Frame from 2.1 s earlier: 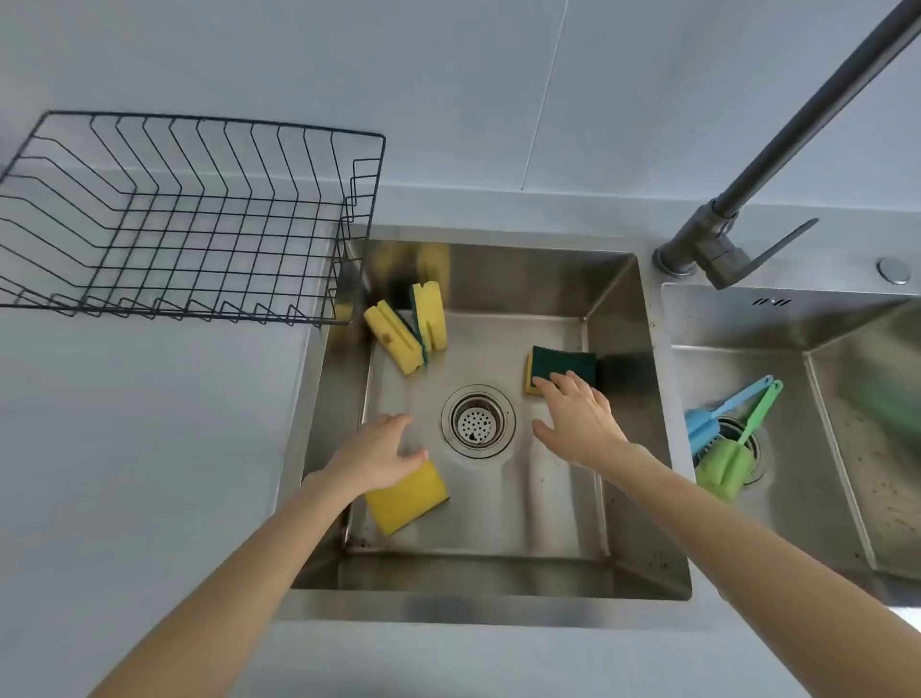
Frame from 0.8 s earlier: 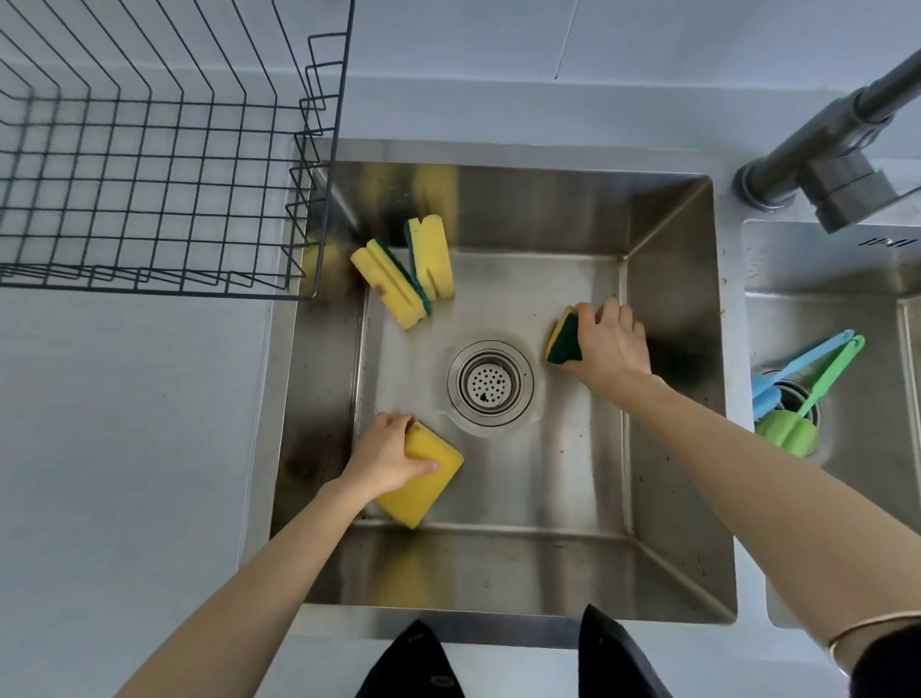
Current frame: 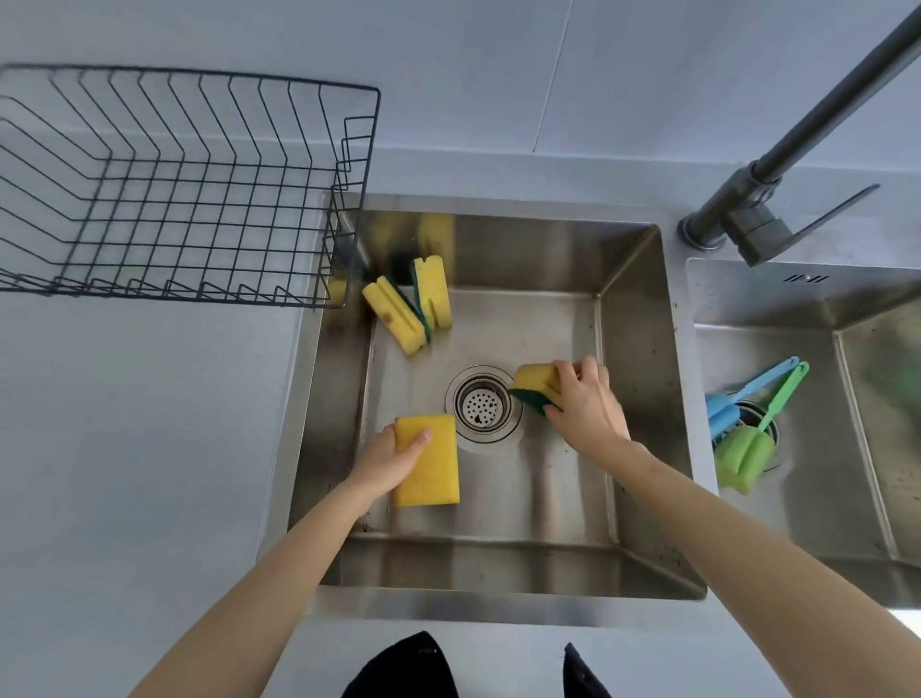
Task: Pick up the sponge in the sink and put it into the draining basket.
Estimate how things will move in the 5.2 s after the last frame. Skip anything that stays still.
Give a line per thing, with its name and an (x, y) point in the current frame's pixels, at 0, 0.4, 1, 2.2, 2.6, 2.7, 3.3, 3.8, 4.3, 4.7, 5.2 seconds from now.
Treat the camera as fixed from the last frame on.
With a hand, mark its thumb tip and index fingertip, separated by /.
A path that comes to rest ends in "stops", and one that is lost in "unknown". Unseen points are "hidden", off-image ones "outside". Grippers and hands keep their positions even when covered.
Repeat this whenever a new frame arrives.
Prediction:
bright yellow sponge: (427, 461) (419, 441) (397, 463) (248, 406) (162, 341) (142, 323) (101, 216) (114, 215) (141, 213) (197, 167) (267, 183)
browned yellow sponge with green pad: (544, 389) (521, 388) (481, 444) (375, 381) (323, 294) (307, 254) (296, 172) (314, 187) (322, 180) stops
left hand: (428, 424)/(412, 426) (408, 404)/(394, 402) (392, 414)/(387, 409) (203, 385)/(203, 363) (93, 317)/(103, 308) (67, 300)/(85, 293) (13, 181)/(29, 185) (30, 181)/(44, 185) (50, 171)/(71, 178) (132, 120)/(138, 124) (222, 143)/(215, 151)
right hand: (551, 397)/(554, 358) (549, 419)/(533, 371) (476, 456)/(489, 411) (353, 405)/(392, 362) (293, 315)/(335, 265) (276, 276)/(323, 227) (264, 158)/(284, 118) (286, 165)/(296, 140) (299, 209)/(270, 153) (292, 206)/(279, 143) (291, 204)/(279, 142)

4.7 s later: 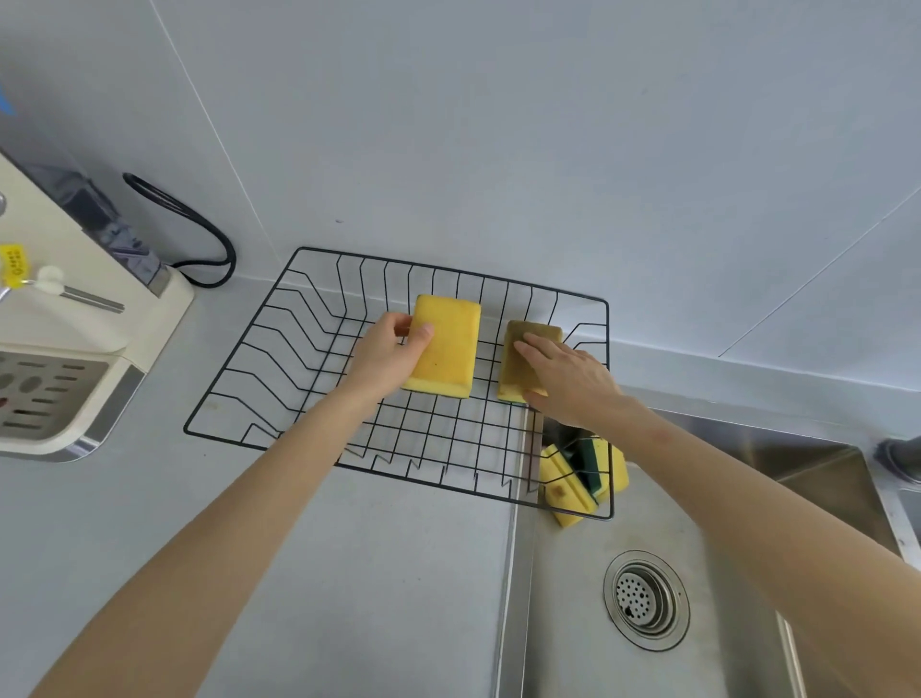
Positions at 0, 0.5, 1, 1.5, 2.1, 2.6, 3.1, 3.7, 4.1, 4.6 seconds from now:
bright yellow sponge: (442, 345) (473, 353) stops
yellow sponge with dark spots: (566, 486) (566, 486) (566, 486) (566, 486) (566, 486) (566, 486) (566, 486) (567, 481) (554, 483) (584, 499)
yellow sponge with green pad: (606, 468) (606, 468) (606, 468) (606, 468) (606, 468) (606, 468) (606, 468) (606, 468) (603, 466) (631, 498)
left hand: (428, 318)/(413, 312) (466, 328)/(445, 326) (467, 333)/(443, 327) (499, 339)/(472, 303) (659, 411)/(624, 327) (759, 499)/(723, 415) (698, 540)/(667, 483) (606, 508)/(574, 485) (572, 482)/(550, 484) (578, 495)/(576, 486)
right hand: (519, 389)/(513, 332) (518, 387)/(511, 331) (518, 388)/(512, 333) (558, 385)/(550, 327) (722, 466)/(706, 386) (773, 520)/(751, 440) (721, 533)/(696, 465) (641, 504)/(635, 435) (612, 495)/(617, 431) (636, 522)/(633, 460)

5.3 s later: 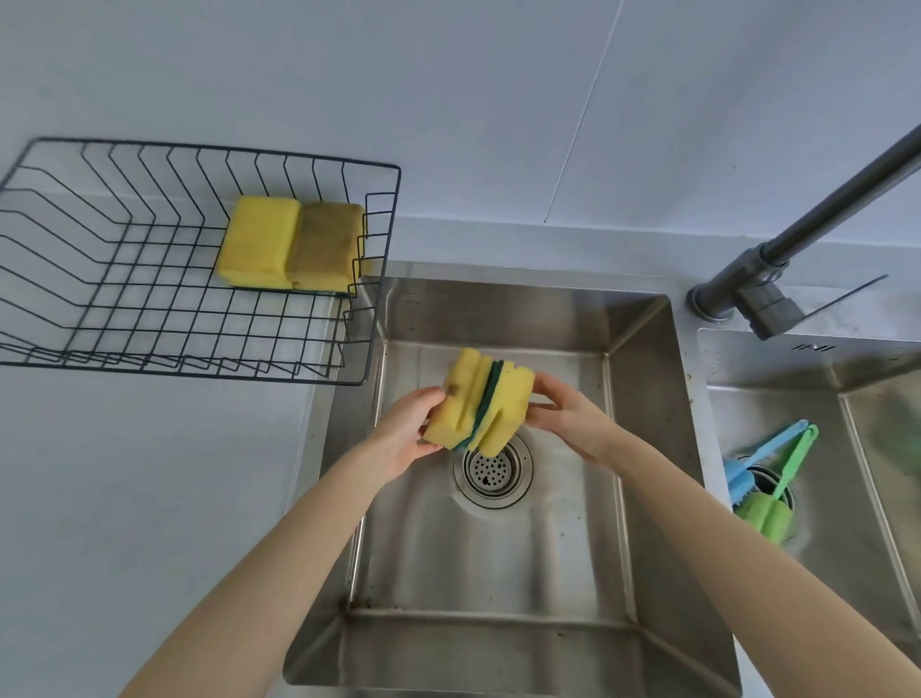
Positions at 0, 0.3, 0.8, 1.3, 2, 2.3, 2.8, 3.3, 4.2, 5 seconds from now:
yellow sponge with dark spots: (459, 399) (454, 405) (464, 423) (400, 413) (156, 348) (41, 302) outside (6, 237) (7, 240) (91, 235)
yellow sponge with green pad: (502, 409) (520, 438) (553, 432) (517, 393) (363, 316) (263, 266) (174, 217) (174, 239) (191, 233) (187, 237)
left hand: (446, 392)/(452, 389) (453, 406)/(440, 397) (466, 418)/(437, 400) (394, 399)/(366, 372) (149, 326)/(124, 314) (41, 286)/(17, 279) outside (9, 234)/outside (15, 237)/outside (84, 221)/(77, 228)
right hand: (514, 417)/(505, 378) (523, 425)/(527, 406) (560, 404)/(566, 399) (532, 369)/(538, 359) (359, 276)/(387, 282) (257, 228)/(301, 241) (158, 179)/(213, 194) (168, 213)/(206, 215) (201, 270)/(160, 230) (210, 271)/(200, 213)

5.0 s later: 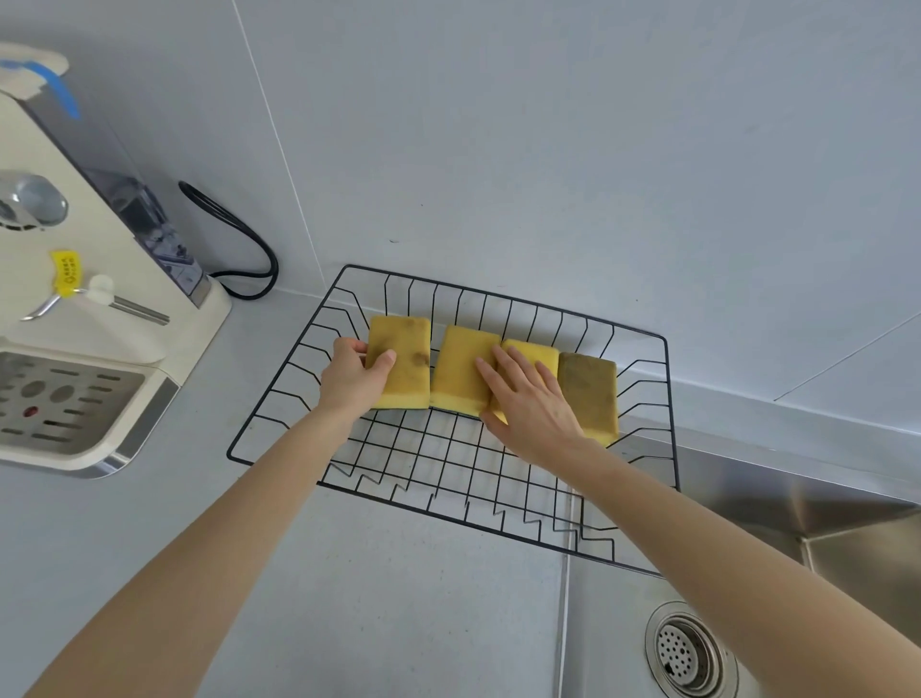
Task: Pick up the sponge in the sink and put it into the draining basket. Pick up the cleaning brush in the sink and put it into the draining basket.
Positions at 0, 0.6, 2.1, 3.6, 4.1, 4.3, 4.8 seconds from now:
yellow sponge with dark spots: (399, 363) (402, 353) (414, 357) (417, 374) stops
left hand: (387, 346)/(366, 345) (391, 334)/(372, 333) (492, 399)/(461, 330) outside outside outside outside
right hand: (479, 406)/(477, 350) (480, 404)/(475, 352) (561, 447)/(573, 371) outside outside outside outside

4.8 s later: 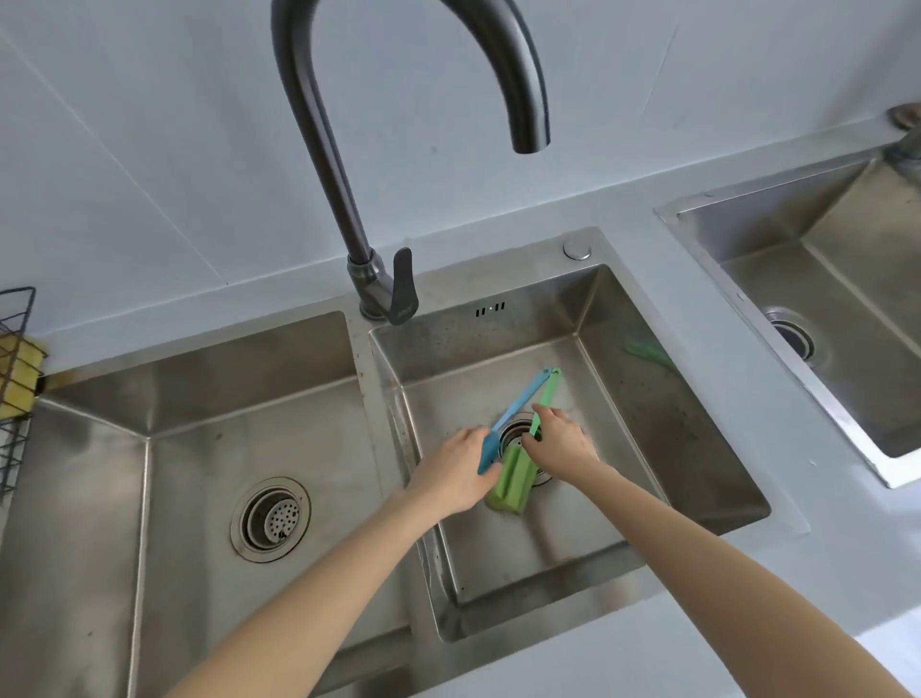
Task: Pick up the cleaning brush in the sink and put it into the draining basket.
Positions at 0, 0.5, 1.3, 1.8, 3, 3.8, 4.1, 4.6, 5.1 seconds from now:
green sponge-head cleaning brush: (528, 443) (530, 439) (536, 424) (510, 388) (110, 441) outside outside (30, 398) (10, 398)
left hand: (503, 458)/(489, 422) (516, 480)/(506, 463) (522, 478)/(500, 441) (471, 442)/(465, 399) outside outside outside outside outside
right hand: (525, 435)/(534, 405) (526, 435)/(542, 433) (530, 425)/(541, 431) (508, 359)/(514, 372) (135, 354)/(120, 372) outside outside (51, 348)/(47, 344) (42, 346)/(77, 321)

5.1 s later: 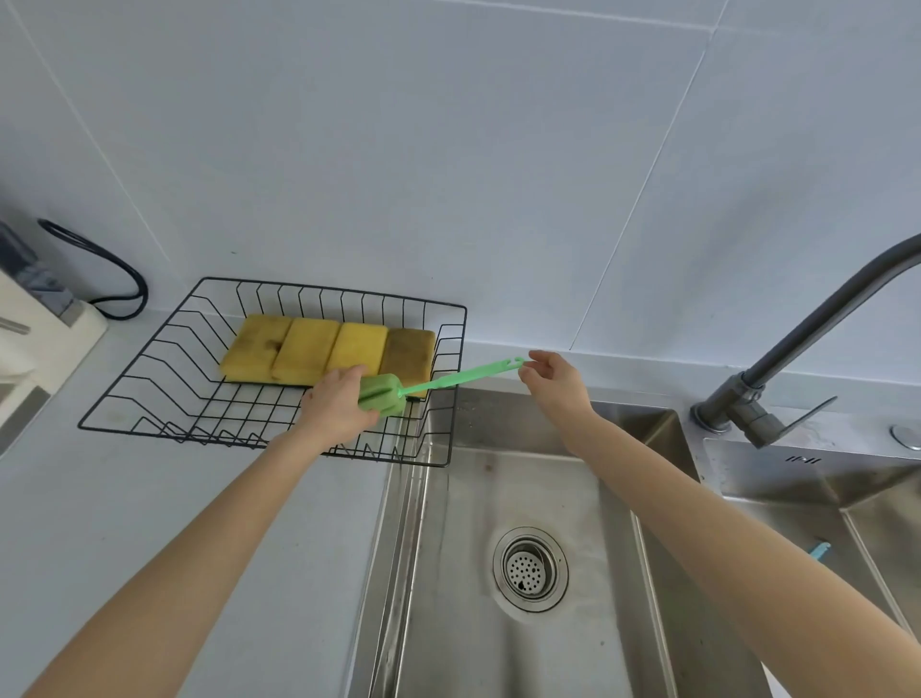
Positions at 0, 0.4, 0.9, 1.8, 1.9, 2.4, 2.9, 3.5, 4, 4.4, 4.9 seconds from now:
green sponge-head cleaning brush: (429, 384) (410, 380) stops
blue sponge-head cleaning brush: (817, 553) (817, 553) (817, 553) (817, 553) (817, 553) (816, 592) (795, 589) (829, 580) (885, 552) (825, 536) (708, 531)
left hand: (378, 411)/(364, 364) (454, 414)/(446, 357) (635, 484)/(617, 427) (873, 602)/(843, 523) (874, 606)/(844, 529) (814, 619)/(778, 565) (793, 635)/(755, 590) (813, 623)/(774, 583) (853, 592)/(819, 546) (792, 579)/(762, 519) (659, 577)/(639, 510)
right hand: (523, 366)/(528, 352) (563, 407)/(574, 372) (704, 494)/(716, 444) (875, 572)/(872, 536) (871, 573)/(866, 541) (823, 584)/(809, 595) (787, 583)/(785, 588) (811, 572)/(824, 576) outside/(908, 522) outside/(900, 499) (816, 484)/(801, 484)

